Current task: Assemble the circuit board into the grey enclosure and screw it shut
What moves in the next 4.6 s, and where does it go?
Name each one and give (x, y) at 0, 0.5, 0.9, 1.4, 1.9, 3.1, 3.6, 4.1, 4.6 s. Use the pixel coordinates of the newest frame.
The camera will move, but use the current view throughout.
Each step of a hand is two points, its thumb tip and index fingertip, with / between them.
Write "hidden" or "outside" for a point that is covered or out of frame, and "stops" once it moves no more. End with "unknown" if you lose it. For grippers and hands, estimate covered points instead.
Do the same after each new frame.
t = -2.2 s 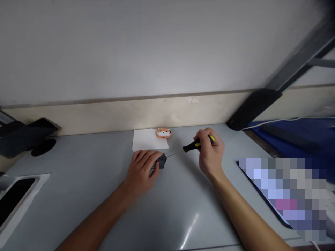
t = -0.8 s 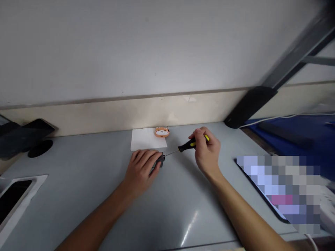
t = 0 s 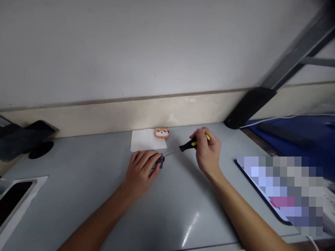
black and yellow screwdriver: (188, 145) (189, 144) (180, 146) (169, 150) stops
grey enclosure with circuit board: (158, 162) (154, 163) (150, 161) stops
left hand: (158, 162)/(163, 156) (155, 160)/(160, 158) (134, 144)/(136, 143) (137, 146)/(139, 146) (137, 148)/(141, 149) (137, 162)/(147, 155) stops
right hand: (198, 128)/(192, 139) (201, 127)/(193, 139) (188, 131)/(184, 140) (176, 140)/(172, 147) stops

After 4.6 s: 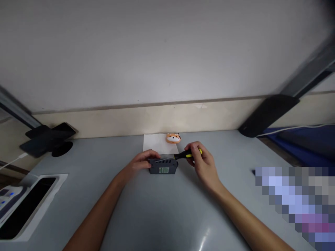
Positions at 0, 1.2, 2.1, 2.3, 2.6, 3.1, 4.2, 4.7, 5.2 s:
black and yellow screwdriver: (183, 155) (187, 152) (193, 145) (205, 141) (211, 153) (200, 165) (199, 153) (189, 152) (190, 152)
grey enclosure with circuit board: (163, 166) (165, 167) (164, 166) (164, 167) (167, 165) (169, 168) (175, 166) (171, 166) (171, 166)
left hand: (151, 166)/(160, 159) (159, 162)/(160, 163) (144, 149)/(147, 147) (157, 170)/(160, 160) (161, 164)/(162, 154) (161, 162)/(165, 159) (166, 163)/(167, 167) (159, 156)/(162, 160) (160, 161)/(162, 160)
right hand: (192, 144)/(186, 152) (195, 140)/(189, 149) (203, 136)/(198, 143) (218, 131)/(210, 137) (221, 133)/(213, 144) (200, 152)/(199, 162) (213, 139)/(203, 147) (200, 142)/(192, 149) (201, 142)/(193, 148)

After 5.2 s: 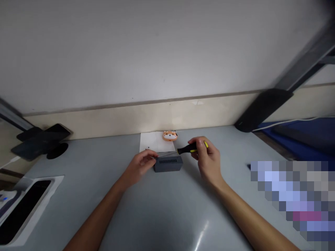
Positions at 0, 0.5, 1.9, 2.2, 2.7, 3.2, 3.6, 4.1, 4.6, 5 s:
black and yellow screwdriver: (186, 149) (195, 143) (207, 147) (208, 147) (205, 151) (204, 151) (205, 153) (197, 146) (189, 147) (190, 145)
grey enclosure with circuit board: (168, 164) (168, 163) (168, 164) (168, 165) (168, 171) stops
left hand: (156, 160)/(159, 158) (145, 147)/(146, 147) (166, 167)/(171, 159) (166, 167)/(172, 160) (168, 175)/(175, 167) (169, 173)/(177, 167) (169, 173)/(176, 167) (170, 173)/(175, 167) (176, 173)/(171, 167) (176, 173)/(171, 166)
right hand: (197, 139)/(189, 145) (208, 133)/(198, 140) (223, 132)/(212, 142) (223, 131)/(212, 143) (219, 133)/(208, 145) (217, 134)/(206, 145) (219, 136)/(208, 146) (199, 132)/(190, 132) (196, 136)/(189, 135) (200, 135)/(193, 134)

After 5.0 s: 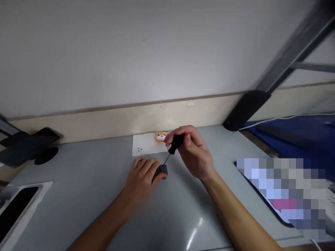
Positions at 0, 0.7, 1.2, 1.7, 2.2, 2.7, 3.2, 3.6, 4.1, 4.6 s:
black and yellow screwdriver: (175, 145) (177, 150) (177, 147) (178, 146) (177, 147) (177, 148) (177, 142) (179, 141) (179, 140) (181, 139)
right hand: (184, 136)/(177, 135) (187, 138)/(183, 141) (185, 139)/(183, 139) (190, 134)/(187, 137) (186, 135)/(183, 136) (184, 139)/(182, 136) (184, 136)/(182, 126) (187, 133)/(184, 122) (186, 134)/(181, 125) (180, 137)/(183, 121)

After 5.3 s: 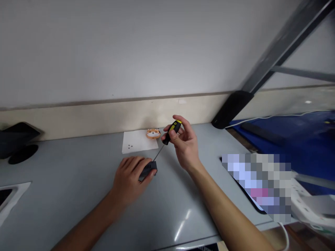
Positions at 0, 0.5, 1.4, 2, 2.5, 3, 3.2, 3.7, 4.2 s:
black and yellow screwdriver: (169, 136) (168, 137) (169, 137) (171, 133) (165, 137) (180, 136) (175, 141) (171, 164) (166, 157)
left hand: (152, 168)/(152, 162) (152, 168)/(152, 162) (149, 166)/(152, 163) (133, 144)/(135, 145) (131, 148)/(132, 147) (136, 168)/(139, 160) (140, 160)/(142, 158) (142, 160)/(146, 160) (144, 166)/(149, 157)
right hand: (169, 132)/(173, 118) (169, 132)/(174, 119) (171, 131)/(175, 119) (175, 126)/(180, 121) (167, 129)/(172, 124) (179, 127)/(182, 122) (171, 133)/(172, 129) (157, 160)/(160, 160) (160, 163)/(160, 160)

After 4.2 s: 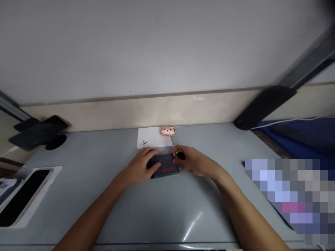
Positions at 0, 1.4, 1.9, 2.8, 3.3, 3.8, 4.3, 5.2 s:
black and yellow screwdriver: (182, 156) (173, 154) (176, 155) (171, 156) (175, 153) (176, 153) (195, 140) (211, 136)
grey enclosure with circuit board: (164, 167) (160, 166) (158, 164) (156, 165) (156, 163) (159, 163) (157, 163) (162, 163)
grey enclosure cover: (165, 164) (188, 159) stops
left hand: (159, 163)/(164, 155) (160, 168)/(165, 160) (158, 163)/(163, 157) (150, 152)/(155, 151) (149, 152)/(155, 152) (160, 170)/(162, 167) (160, 151)/(159, 151) (169, 172)/(170, 154)
right hand: (175, 161)/(175, 159) (165, 158)/(171, 160) (167, 160)/(174, 160) (163, 156)/(170, 159) (166, 155)/(173, 157) (184, 141)/(191, 144) (201, 130)/(208, 133) (198, 136)/(199, 137)

